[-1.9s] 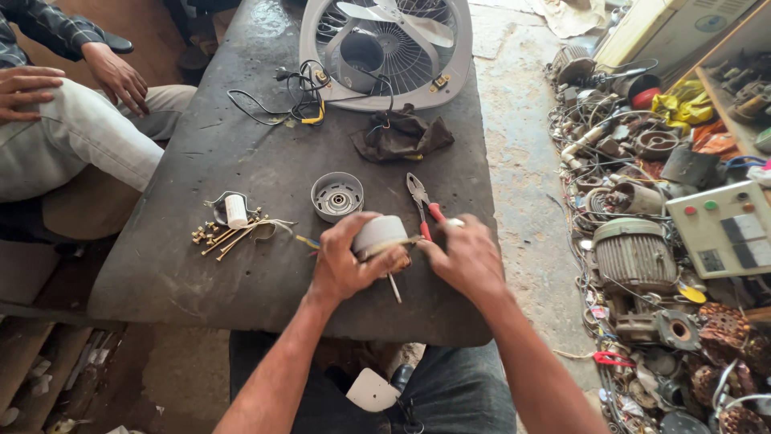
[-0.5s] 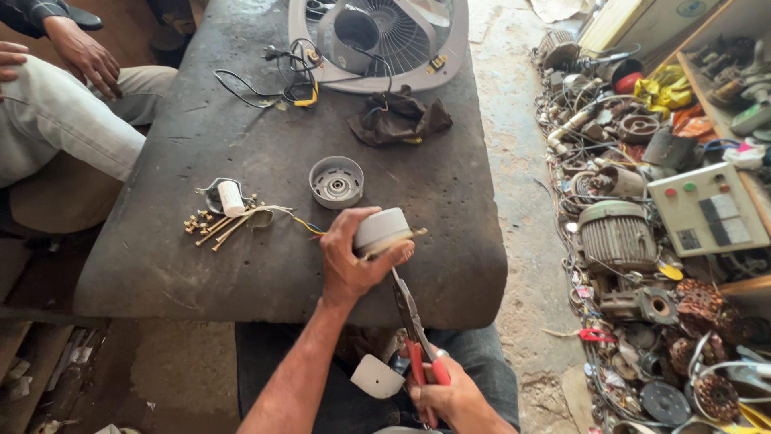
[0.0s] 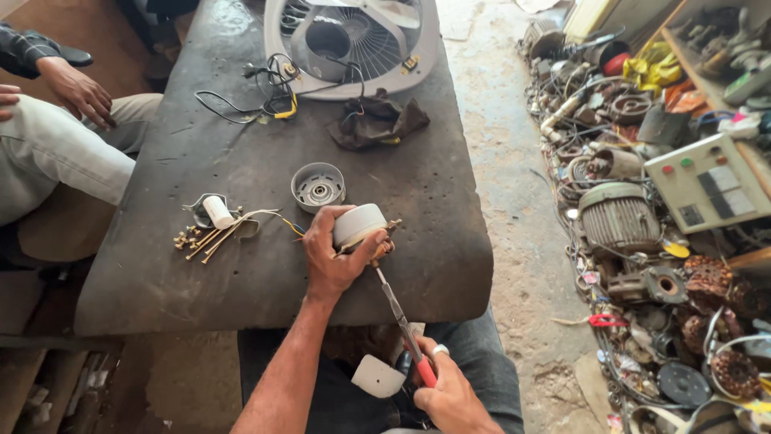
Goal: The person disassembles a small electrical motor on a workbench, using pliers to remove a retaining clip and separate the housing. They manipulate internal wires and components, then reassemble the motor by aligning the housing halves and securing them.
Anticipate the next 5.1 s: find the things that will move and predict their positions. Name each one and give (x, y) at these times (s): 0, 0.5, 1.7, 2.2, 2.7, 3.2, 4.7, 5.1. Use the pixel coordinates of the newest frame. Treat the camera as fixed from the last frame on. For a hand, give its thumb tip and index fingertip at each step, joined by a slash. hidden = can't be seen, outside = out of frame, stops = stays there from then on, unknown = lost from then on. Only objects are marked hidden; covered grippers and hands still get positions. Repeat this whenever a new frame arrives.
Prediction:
red-handled pliers: (408, 334) (409, 323) (408, 331) (410, 337) (448, 345) (428, 193) (411, 143) (411, 143)
motor rotor with steel shaft: (372, 257) (369, 249) (366, 251) (366, 257) (383, 283) (379, 193) (352, 167) (352, 167)
copper-wound stator with wires: (370, 244) (369, 235) (366, 240) (368, 243) (357, 227) (329, 223) (352, 233) (358, 238)
gray motor housing half: (359, 225) (357, 215) (351, 217) (353, 222) (338, 201) (321, 205) (324, 218) (333, 222)
left hand: (382, 231)/(355, 213) (376, 223)/(362, 194) (372, 226)/(369, 209) (375, 232)/(372, 215) (349, 196)/(348, 188) (300, 192)/(315, 191) (333, 214)/(333, 202) (353, 223)/(344, 206)
right hand: (420, 400)/(409, 340) (420, 380)/(419, 315) (418, 391)/(420, 329) (416, 396)/(415, 324) (462, 377)/(456, 339) (439, 237)/(438, 189) (370, 265)/(384, 206) (360, 270)/(370, 212)

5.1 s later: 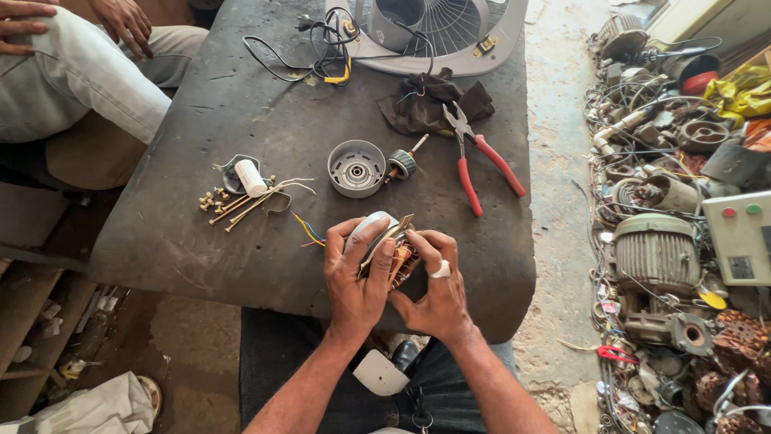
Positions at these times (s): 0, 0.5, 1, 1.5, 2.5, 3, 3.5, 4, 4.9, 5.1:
copper-wound stator with wires: (393, 258) (393, 259) (377, 247) (369, 240) (405, 252) (471, 230) (471, 228) (465, 203) (323, 103) (323, 102)
gray motor housing half: (369, 236) (367, 240) (343, 237) (334, 220) (359, 249) (337, 241) (335, 233) (365, 233) stops
left hand: (392, 243)/(385, 220) (346, 260)/(366, 203) (377, 273)/(350, 206) (380, 254)/(341, 183) (370, 279)/(348, 232) (353, 264)/(314, 215) (358, 255)/(299, 209) (373, 258)/(335, 193) (367, 265)/(331, 197) (368, 265)/(329, 193)
right hand: (386, 289)/(411, 231) (376, 292)/(412, 228) (379, 268)/(406, 234) (381, 248)/(408, 210) (387, 281)/(440, 233) (438, 256)/(500, 226) (455, 264)/(465, 220) (450, 239)/(461, 184) (345, 93)/(348, 79) (441, 160)/(443, 144)

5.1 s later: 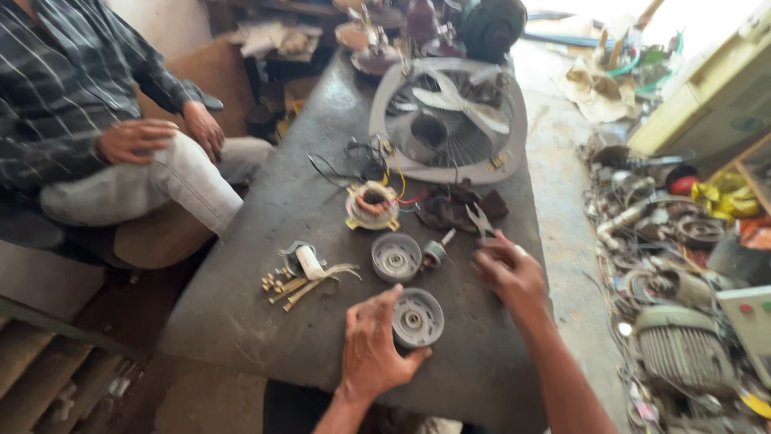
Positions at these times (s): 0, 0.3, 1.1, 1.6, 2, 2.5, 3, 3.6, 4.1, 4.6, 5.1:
motor rotor with steel shaft: (434, 253) (434, 253) (434, 253) (434, 253) (434, 253) (434, 253) (438, 258) (443, 328) (445, 333) (446, 328) (452, 320)
gray motor housing half: (413, 319) (426, 329) (420, 313) (398, 248) (398, 247) (388, 243) stops
left hand: (426, 349)/(397, 283) (441, 363)/(413, 294) (446, 335)/(417, 308) (423, 267)/(393, 243) (433, 271)/(399, 240) (450, 283)/(433, 252) (463, 267)/(444, 254) (479, 331)/(438, 332) (466, 336)/(431, 321) (452, 350)/(454, 309) (451, 347)/(443, 291)
right hand: (483, 256)/(483, 243) (525, 343)/(525, 339) (523, 336)/(524, 327) (528, 344)/(530, 334) (529, 344)/(531, 335) (533, 345)/(535, 337) (534, 351)/(535, 344) (532, 355)/(533, 347) (529, 352)/(529, 345) stops

